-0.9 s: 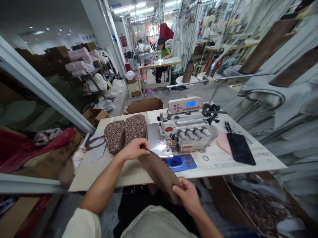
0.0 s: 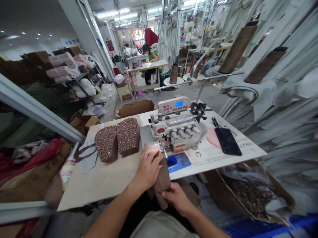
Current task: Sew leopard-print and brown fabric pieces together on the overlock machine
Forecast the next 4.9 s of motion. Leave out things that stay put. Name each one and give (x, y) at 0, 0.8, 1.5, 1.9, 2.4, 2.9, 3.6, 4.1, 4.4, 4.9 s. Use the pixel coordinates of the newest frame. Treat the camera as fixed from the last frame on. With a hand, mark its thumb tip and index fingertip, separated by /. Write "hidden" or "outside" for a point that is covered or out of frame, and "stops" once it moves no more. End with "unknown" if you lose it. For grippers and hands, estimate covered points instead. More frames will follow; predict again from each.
brown-backed layered fabric panel: (162, 178) (149, 142) (147, 143) (148, 156) (158, 173) (192, 198) (178, 194) (171, 192) hidden hidden
left hand: (158, 164)/(163, 156) (155, 159)/(159, 158) (157, 157)/(163, 157) (145, 159)/(140, 143) (159, 185)/(163, 171) (179, 214)/(185, 211) (161, 199)/(165, 190) (128, 172)/(131, 171) (106, 154)/(107, 155) (103, 152)/(108, 151)
right hand: (161, 193)/(161, 194) (157, 163)/(156, 167) (164, 162)/(163, 161) (164, 162)/(164, 162) (163, 198)/(163, 200) (199, 198)/(194, 192) (193, 197)/(202, 209) (175, 195)/(179, 201) (162, 201)/(164, 207) (133, 193)/(129, 195)

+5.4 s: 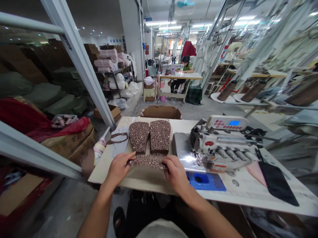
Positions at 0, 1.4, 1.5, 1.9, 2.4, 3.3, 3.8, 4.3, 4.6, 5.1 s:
leopard-print fabric piece with brown back: (149, 161) (153, 172) hidden hidden hidden hidden hidden hidden hidden hidden
leopard-print fabric piece with brown back: (160, 135) (147, 203) (148, 180) (150, 179) (150, 180) (164, 183) (197, 187) (185, 189) (191, 192) (191, 177)
left hand: (129, 161)/(136, 154) (138, 184)/(138, 189) (132, 175)/(135, 176) (131, 175)/(134, 174) (131, 175)/(134, 172) (149, 178)/(144, 172) (185, 174)/(173, 166) (187, 158)/(189, 158) (195, 176)/(205, 171) (197, 170)/(201, 168)
right hand: (167, 167)/(160, 164) (163, 201)/(160, 202) (164, 181)/(161, 171) (170, 173)/(169, 167) (171, 171)/(169, 171) (188, 178)/(189, 182) (224, 191)/(224, 194) (189, 209)/(182, 205) (189, 209)/(184, 211) (199, 192)/(195, 194)

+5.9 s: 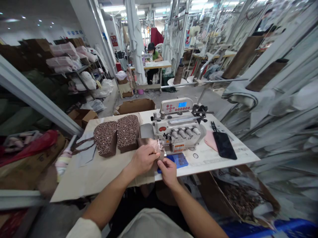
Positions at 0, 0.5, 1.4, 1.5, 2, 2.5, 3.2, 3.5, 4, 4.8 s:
leopard-print fabric piece with brown back: (150, 144) (149, 140) hidden hidden (183, 192) (179, 182) (156, 195) stops
leopard-print fabric piece with brown back: (105, 136) (105, 136) (105, 136) (105, 136) (105, 136) (105, 136) (105, 136) (105, 136) (104, 158) (119, 175)
left hand: (157, 157)/(159, 156) (155, 153)/(158, 155) (165, 186)/(170, 169) (181, 196)/(184, 169) (167, 228)/(173, 223) (158, 196)/(163, 189) (149, 214)/(155, 198) (106, 151)/(108, 151) (110, 168)/(116, 174) (98, 168)/(105, 163)
right hand: (158, 161)/(158, 165) (162, 159)/(160, 161) (157, 204)/(154, 206) (160, 197)/(160, 200) (192, 199)/(191, 197) (187, 197)/(193, 206) (167, 187)/(169, 180) (160, 195)/(166, 182) (133, 187)/(131, 173) (129, 187)/(131, 184)

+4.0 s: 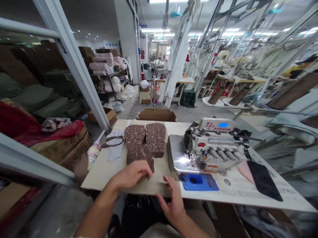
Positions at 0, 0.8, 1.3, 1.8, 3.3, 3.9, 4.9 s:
leopard-print fabric piece with brown back: (140, 157) (147, 178) (152, 179) (152, 179) hidden hidden hidden
leopard-print fabric piece with brown back: (156, 138) (156, 138) (156, 138) (152, 202) (141, 187) (181, 184) (185, 192)
left hand: (147, 168)/(150, 176) (129, 165)/(135, 162) (158, 149)/(158, 150) (145, 224)/(142, 226) (125, 173)/(120, 170) (170, 171)/(154, 168) (190, 178)/(199, 170)
right hand: (160, 195)/(163, 179) (156, 193)/(157, 191) (165, 188)/(163, 191) (164, 196)/(157, 190) (156, 174)/(156, 177) (203, 186)/(202, 189) (186, 209)/(179, 206)

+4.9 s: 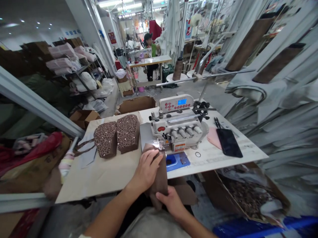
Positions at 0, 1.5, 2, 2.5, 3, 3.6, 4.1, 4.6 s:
leopard-print fabric piece with brown back: (160, 177) (160, 176) (149, 144) (150, 144) (147, 141) (148, 159) (173, 170) (187, 208)
left hand: (156, 165)/(163, 156) (158, 163)/(163, 155) (155, 159)/(160, 159) (156, 158)/(159, 157) (158, 156)/(162, 157) (142, 165)/(141, 150) (183, 207)/(185, 174) (170, 221)/(175, 219)
right hand: (156, 195)/(154, 192) (159, 194)/(158, 195) (153, 165)/(156, 169) (157, 162)/(158, 167) (163, 160)/(162, 162) (161, 161)/(162, 163) unknown

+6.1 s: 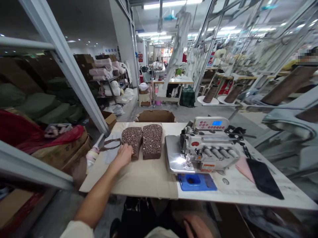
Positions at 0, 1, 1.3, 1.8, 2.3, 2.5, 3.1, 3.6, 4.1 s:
leopard-print fabric piece with brown back: (132, 138) (143, 179) (147, 180) (147, 180) hidden hidden hidden hidden hidden
leopard-print fabric piece with brown back: (152, 139) (152, 139) (152, 139) (155, 147) (141, 182) (141, 181) (141, 183) (138, 185) (171, 186)
left hand: (130, 148)/(132, 150) (120, 173)/(128, 170) (150, 151)/(151, 151) (155, 156)/(159, 159) (123, 178)/(126, 178) (123, 178)/(126, 178) (125, 175)/(123, 174) (119, 175)/(116, 171) (151, 169)/(139, 172)
right hand: (182, 223)/(179, 216) (151, 196)/(152, 192) (155, 191)/(159, 194) (159, 187)/(164, 167) (156, 181)/(155, 173) (160, 177)/(159, 177) (156, 171)/(157, 170) (153, 177)/(156, 181) (190, 186)/(194, 193)

